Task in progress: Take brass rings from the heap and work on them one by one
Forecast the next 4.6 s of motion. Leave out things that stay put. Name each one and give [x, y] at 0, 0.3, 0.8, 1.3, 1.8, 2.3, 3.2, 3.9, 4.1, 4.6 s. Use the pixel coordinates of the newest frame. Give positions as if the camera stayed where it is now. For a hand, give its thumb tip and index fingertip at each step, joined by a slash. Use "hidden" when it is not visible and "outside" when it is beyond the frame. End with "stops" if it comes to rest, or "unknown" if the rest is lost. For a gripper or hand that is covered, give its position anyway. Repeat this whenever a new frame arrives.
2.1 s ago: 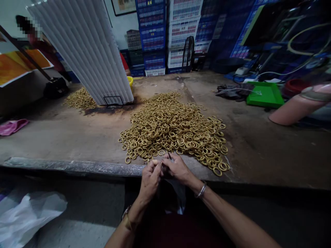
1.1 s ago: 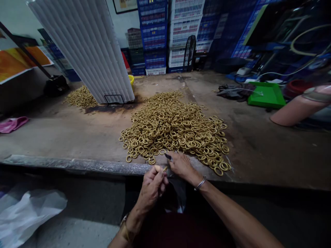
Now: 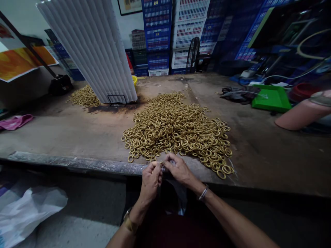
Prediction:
small black snips: [171, 162] [171, 162] [168, 169] [167, 163] [158, 151] [170, 153] [174, 154] [169, 165] [168, 165] [168, 161]
brass ring: [162, 165] [162, 164] [164, 167] [165, 168] [151, 180] hidden hidden hidden hidden hidden
left hand: [161, 164]/[162, 171] [163, 164]/[164, 172] [161, 164]/[163, 171] [162, 168]/[162, 175] [152, 167]/[155, 166] [156, 160]/[156, 160] [164, 158]/[164, 164] [166, 159]/[164, 165] [165, 160]/[164, 166] [159, 160]/[159, 166]
right hand: [164, 161]/[166, 164] [164, 160]/[166, 165] [168, 170]/[166, 172] [169, 166]/[166, 165] [160, 153]/[159, 151] [167, 153]/[165, 153] [166, 155]/[167, 159] [170, 167]/[167, 167] [169, 167]/[166, 167] [166, 161]/[164, 164]

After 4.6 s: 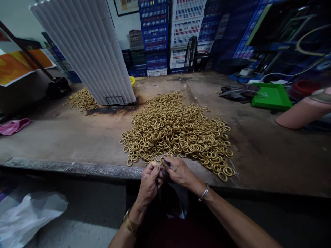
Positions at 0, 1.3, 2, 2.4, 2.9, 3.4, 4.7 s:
small black snips: [168, 164] [171, 159] [175, 158] [176, 159] [170, 170] [164, 159] [175, 160]
brass ring: hidden [163, 162] [165, 168] [166, 168] [166, 168] [164, 181] hidden
left hand: [159, 164]/[159, 170] [156, 166]/[155, 169] [165, 167]/[164, 169] [166, 167]/[165, 172] [164, 167]/[163, 172] [163, 178]/[164, 184] [166, 170]/[167, 169]
right hand: [166, 164]/[164, 168] [166, 160]/[166, 161] [165, 162]/[169, 165] [168, 161]/[169, 167] [169, 172]/[166, 175] [164, 162]/[163, 159] [167, 164]/[169, 168]

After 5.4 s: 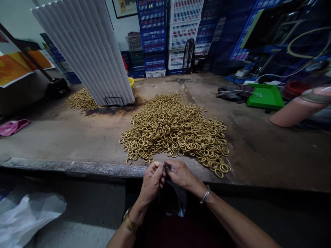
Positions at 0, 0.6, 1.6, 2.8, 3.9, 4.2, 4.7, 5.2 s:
small black snips: [169, 167] [157, 153] [171, 157] [168, 169] [164, 156] [165, 156] [175, 159] [173, 159]
brass ring: [164, 166] [158, 171] hidden hidden hidden hidden hidden hidden
left hand: [163, 165]/[163, 170] [157, 170]/[159, 176] [159, 162]/[158, 159] [161, 164]/[162, 170] [174, 201]/[174, 199] [178, 196]/[180, 195] [166, 168]/[169, 170] [165, 166]/[168, 172]
right hand: [168, 168]/[166, 171] [158, 157]/[157, 153] [163, 160]/[164, 160] [168, 172]/[165, 173] [168, 160]/[166, 156] [170, 160]/[167, 157] [168, 165]/[171, 168] [167, 162]/[168, 166]

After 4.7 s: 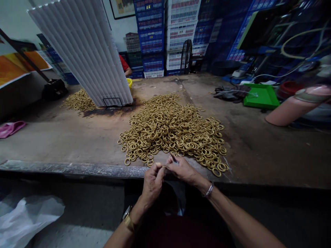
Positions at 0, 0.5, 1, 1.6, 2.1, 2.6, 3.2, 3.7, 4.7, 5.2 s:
small black snips: [174, 158] [172, 159] [166, 170] [174, 157] [174, 159] [172, 162] [166, 168] [163, 160] [169, 153] [169, 156]
brass ring: [164, 167] [164, 167] [161, 166] [159, 171] [156, 176] hidden hidden hidden hidden hidden
brass ring: hidden hidden hidden hidden [169, 161] [162, 166] [161, 166] [148, 185] hidden hidden
left hand: [165, 168]/[167, 170] [164, 166]/[166, 172] [161, 165]/[162, 170] [160, 169]/[162, 172] [157, 164]/[158, 168] [162, 165]/[163, 170] [160, 165]/[161, 169] [149, 171]/[152, 176] [156, 168]/[157, 161] [161, 169]/[163, 165]
right hand: [166, 165]/[169, 168] [165, 162]/[167, 166] [167, 172]/[165, 173] [175, 160]/[175, 155] [172, 160]/[171, 158] [164, 162]/[167, 166] [166, 170]/[164, 171] [163, 163]/[161, 160] [161, 160]/[163, 159] [162, 163]/[163, 163]

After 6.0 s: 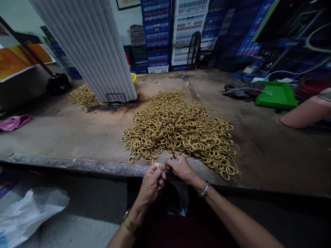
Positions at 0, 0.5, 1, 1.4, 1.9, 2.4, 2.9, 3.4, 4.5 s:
small black snips: [174, 156] [167, 166] [155, 154] [158, 153] [169, 161] [171, 158] [167, 165] [164, 159] [166, 157]
brass ring: [163, 165] [163, 168] [146, 183] [146, 179] hidden hidden hidden hidden hidden
left hand: [162, 165]/[163, 171] [162, 168]/[163, 175] [148, 170]/[150, 169] [147, 166]/[148, 169] [157, 163]/[159, 165] [161, 163]/[162, 170] [159, 162]/[160, 168] [159, 166]/[160, 172] [154, 165]/[154, 162]
right hand: [167, 161]/[168, 166] [167, 168]/[165, 169] [155, 156]/[156, 155] [156, 155]/[157, 153] [161, 161]/[162, 163] [163, 160]/[165, 163] [165, 165]/[163, 167] [168, 163]/[164, 160] [159, 159]/[160, 160]

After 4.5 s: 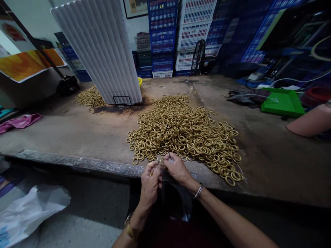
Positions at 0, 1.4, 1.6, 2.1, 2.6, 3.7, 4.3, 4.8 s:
small black snips: [170, 159] [168, 169] [168, 170] [157, 157] [155, 157] [189, 149] [192, 158] [189, 154]
brass ring: [162, 163] [164, 167] [164, 167] [153, 171] hidden hidden hidden hidden
left hand: [159, 166]/[159, 164] [163, 166]/[163, 171] [164, 167]/[163, 172] [152, 169]/[155, 173] [147, 170]/[148, 168] [177, 162]/[175, 155] [182, 159]/[182, 161] [181, 161]/[180, 167]
right hand: [164, 160]/[165, 162] [169, 172]/[167, 173] [167, 172]/[166, 174] [159, 160]/[156, 156] [158, 160]/[156, 157] [180, 156]/[184, 159] [182, 155]/[184, 160] [181, 157]/[182, 162]

